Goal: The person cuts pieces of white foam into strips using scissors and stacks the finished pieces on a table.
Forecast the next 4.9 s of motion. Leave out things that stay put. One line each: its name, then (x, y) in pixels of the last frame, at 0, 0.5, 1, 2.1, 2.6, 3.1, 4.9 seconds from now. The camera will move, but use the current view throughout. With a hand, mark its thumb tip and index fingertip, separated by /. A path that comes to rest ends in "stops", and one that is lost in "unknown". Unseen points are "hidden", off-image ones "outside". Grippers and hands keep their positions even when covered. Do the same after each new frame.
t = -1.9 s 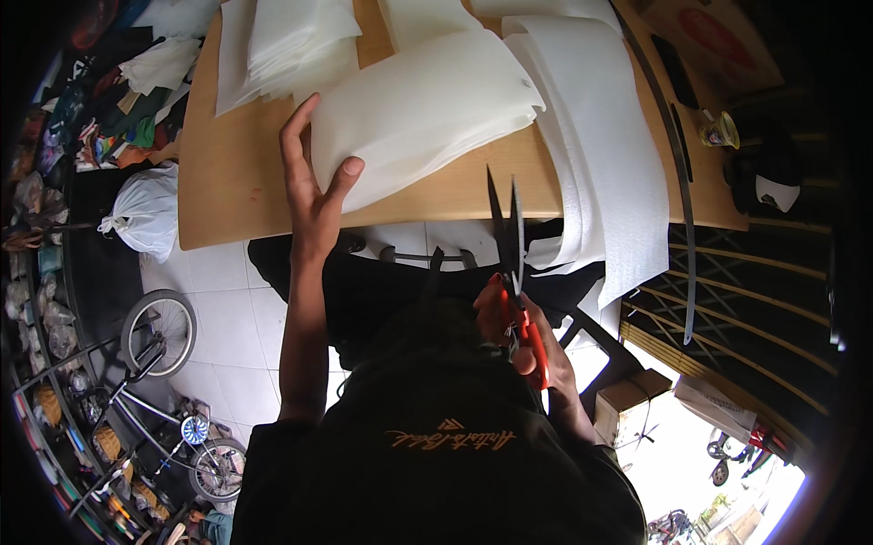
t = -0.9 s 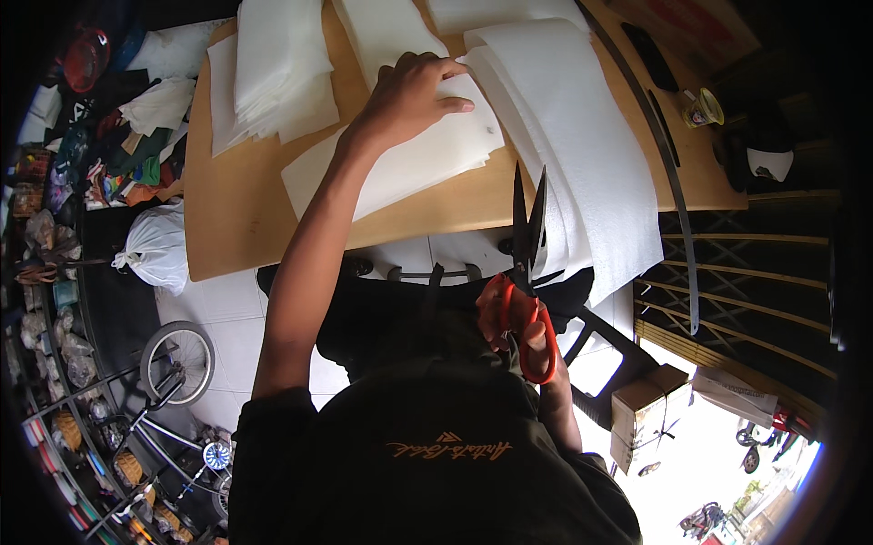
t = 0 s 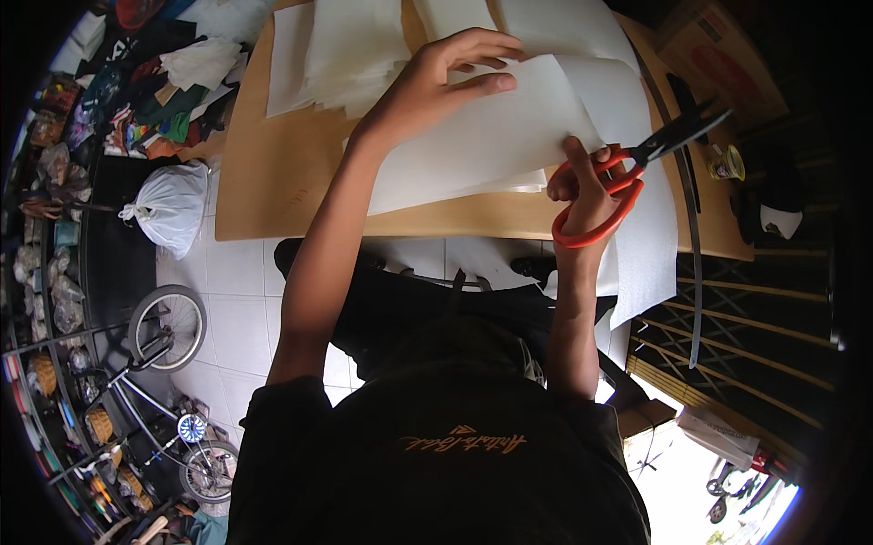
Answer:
red-handled scissors: (644, 153) (657, 173) (661, 192) (494, 320) (507, 320) (516, 312) (457, 271)
folded white foam strip: (477, 143) (483, 161) (467, 157) (489, 163) (483, 166) (487, 170) (486, 158)
left hand: (512, 84)/(515, 51) (417, 181)/(380, 178) (398, 184)/(387, 174) (411, 198)/(432, 144) (404, 195)/(426, 138) (414, 193)/(432, 143) (425, 189)/(403, 146)
right hand: (569, 142)/(591, 158) (591, 153)/(605, 175) (618, 181)/(627, 192) (478, 352)/(494, 343) (487, 353)/(497, 339) (502, 359)/(497, 329) (440, 313)/(495, 271)

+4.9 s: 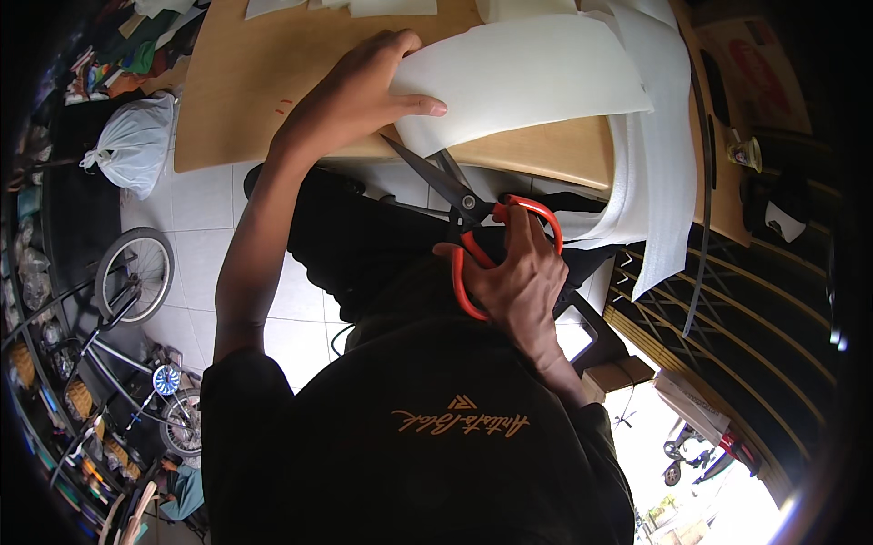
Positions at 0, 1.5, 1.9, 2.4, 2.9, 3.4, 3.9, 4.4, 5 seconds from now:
red-handled scissors: (468, 204) (564, 271) (622, 278) (677, 314) (672, 318) (664, 335) (668, 333) (666, 332) (632, 312)
folded white foam strip: (518, 79) (570, 118) (604, 129) (686, 136) (635, 148) (603, 172) (616, 201) (596, 191) (536, 186)
left hand: (441, 104)/(416, 53) (478, 123)/(515, 73) (573, 145)/(584, 78) (679, 225)/(732, 74) (664, 233)/(677, 62) (602, 249)/(631, 93) (612, 291)/(659, 157) (599, 280)/(634, 145) (549, 250)/(557, 152)
right hand: (445, 252)/(511, 208) (532, 359)/(560, 259) (645, 389)/(588, 296) (699, 374)/(614, 360) (684, 401)/(620, 366) (651, 414)/(629, 381) (657, 426)/(631, 387) (651, 416)/(644, 381) (614, 383)/(630, 365)

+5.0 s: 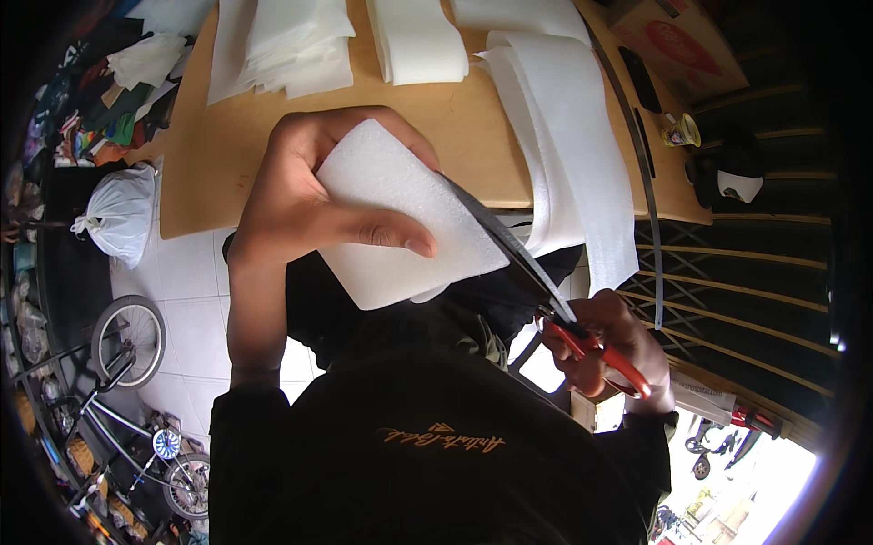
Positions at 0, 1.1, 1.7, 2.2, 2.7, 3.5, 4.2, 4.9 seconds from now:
red-handled scissors: (559, 308) (485, 323) (496, 318) (506, 308) (508, 304) (490, 306) (527, 252) (565, 265)
folded white foam strip: (406, 211) (388, 252) (401, 246) (411, 240) (420, 250) (423, 276) (453, 295) (505, 210)
left hand: (428, 259)/(421, 181) (402, 278)/(398, 231) (418, 267)/(425, 222) (422, 260)/(426, 217) (435, 276)/(441, 230) (436, 296)/(443, 260) (457, 351)/(436, 347) (470, 342)/(477, 332)
right hand: (555, 377)/(572, 358) (485, 370)/(487, 363) (529, 369)/(484, 353) (557, 363)/(504, 354) (563, 353)/(508, 352) (498, 361)/(512, 350) (514, 317)/(498, 301) (506, 253)/(510, 230)

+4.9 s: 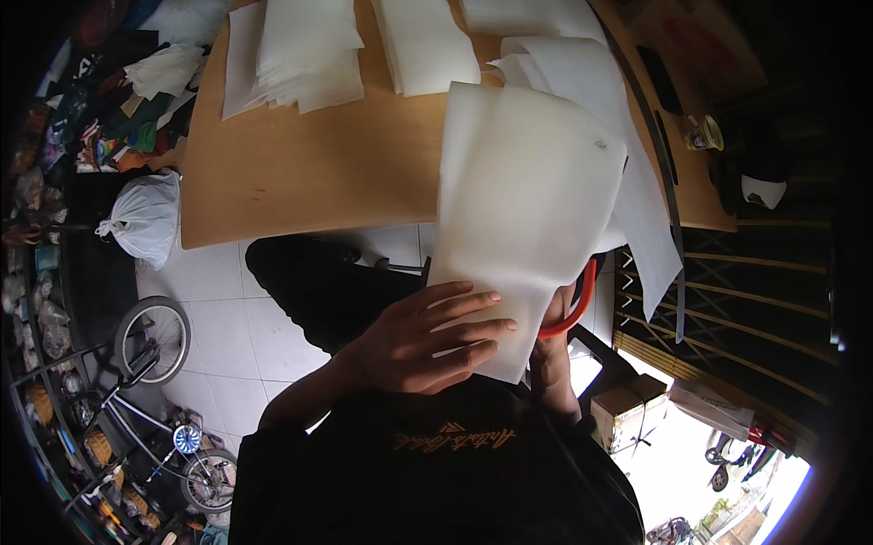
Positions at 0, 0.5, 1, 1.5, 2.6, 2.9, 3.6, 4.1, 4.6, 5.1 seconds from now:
red-handled scissors: (580, 279) (551, 203) (532, 194) (548, 201) (536, 204) (529, 195) (517, 216) (523, 225) (548, 195) (586, 173)
folded white foam strip: (518, 225) (451, 175) (448, 216) (460, 209) (450, 219) (439, 217) (396, 222) (396, 209) (396, 207) (453, 192)
small white foam piece: hidden hidden (342, 214) (79, 133) (218, 45) (234, 84) stops
left hand: (479, 358)/(485, 349) (437, 261)/(424, 244) (330, 206)/(343, 176) (76, 145)/(85, 131) (258, 107)/(269, 81) (253, 102)/(248, 83) (351, 176)/(365, 156) (370, 188)/(370, 165) (394, 188)/(378, 171) (431, 254)/(412, 211)
right hand: (520, 267)/(524, 243) (524, 261)/(508, 215) (465, 264)/(490, 227) (487, 259)/(497, 217) (481, 270)/(501, 232) (467, 268)/(493, 228) (436, 294)/(457, 262) (440, 302)/(479, 273) (442, 270)/(468, 209) (471, 191)/(495, 180)

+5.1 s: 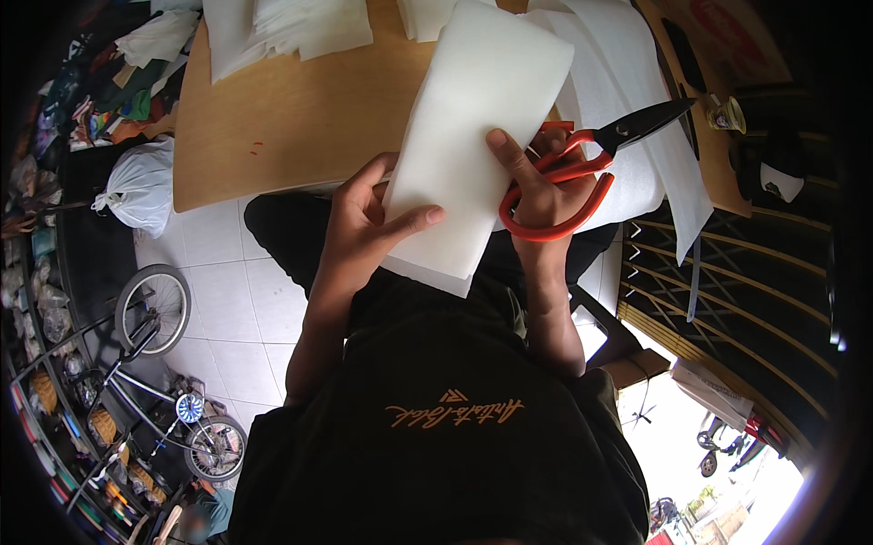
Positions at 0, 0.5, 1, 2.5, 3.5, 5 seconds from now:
red-handled scissors: (617, 134) (629, 148) (620, 153) (534, 300) (550, 293) (618, 205)
folded white foam strip: (471, 143) (489, 147) (499, 153) (331, 152) (329, 164) (463, 226)
left hand: (446, 209)/(424, 163) (406, 240)/(396, 196) (455, 217)/(383, 102) (297, 169)/(267, 66) (297, 212)/(276, 80) (437, 252)/(470, 224)
right hand: (491, 143)/(517, 133) (536, 124)/(548, 132) (496, 194)/(531, 149) (551, 325)/(478, 339) (666, 307)/(553, 352) (515, 211)/(538, 213)

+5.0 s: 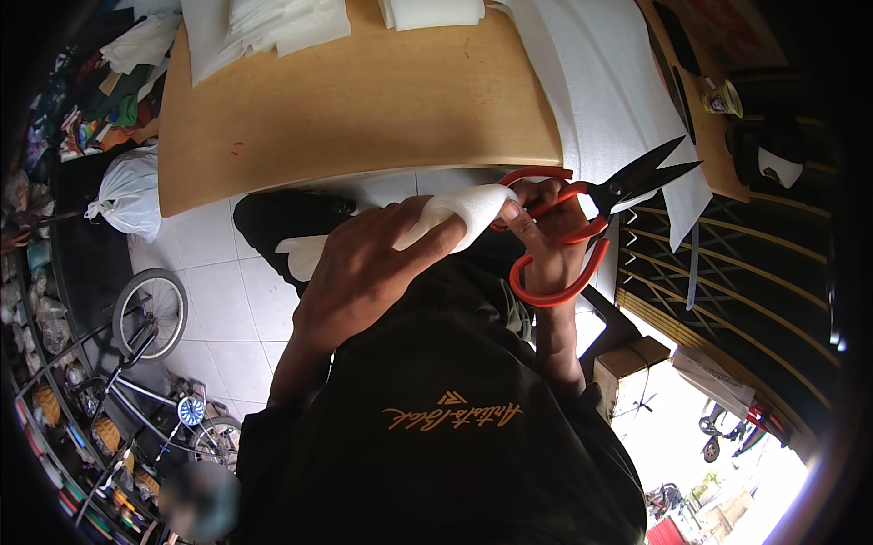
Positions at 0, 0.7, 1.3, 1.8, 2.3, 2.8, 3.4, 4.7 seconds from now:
red-handled scissors: (612, 192) (626, 189) (631, 200) (626, 201) (603, 203) (508, 304) (507, 308) (534, 308)
folded white foam strip: (450, 218) (449, 224) (449, 222) (449, 232) (407, 231) (366, 228) (349, 257) (335, 236)
left hand: (424, 247)/(456, 217) (449, 257)/(425, 183) (441, 244)/(416, 193) (451, 263)/(440, 212) (419, 256)/(410, 196) (353, 251)/(355, 180) (288, 270)/(331, 190) (337, 290)/(338, 187)
right hand: (504, 201)/(529, 202) (525, 216)/(560, 206) (517, 231)/(557, 217) (510, 229)/(552, 217) (535, 253)/(542, 246) (533, 355)/(513, 348) (517, 358)/(509, 361) (600, 300)/(551, 370)

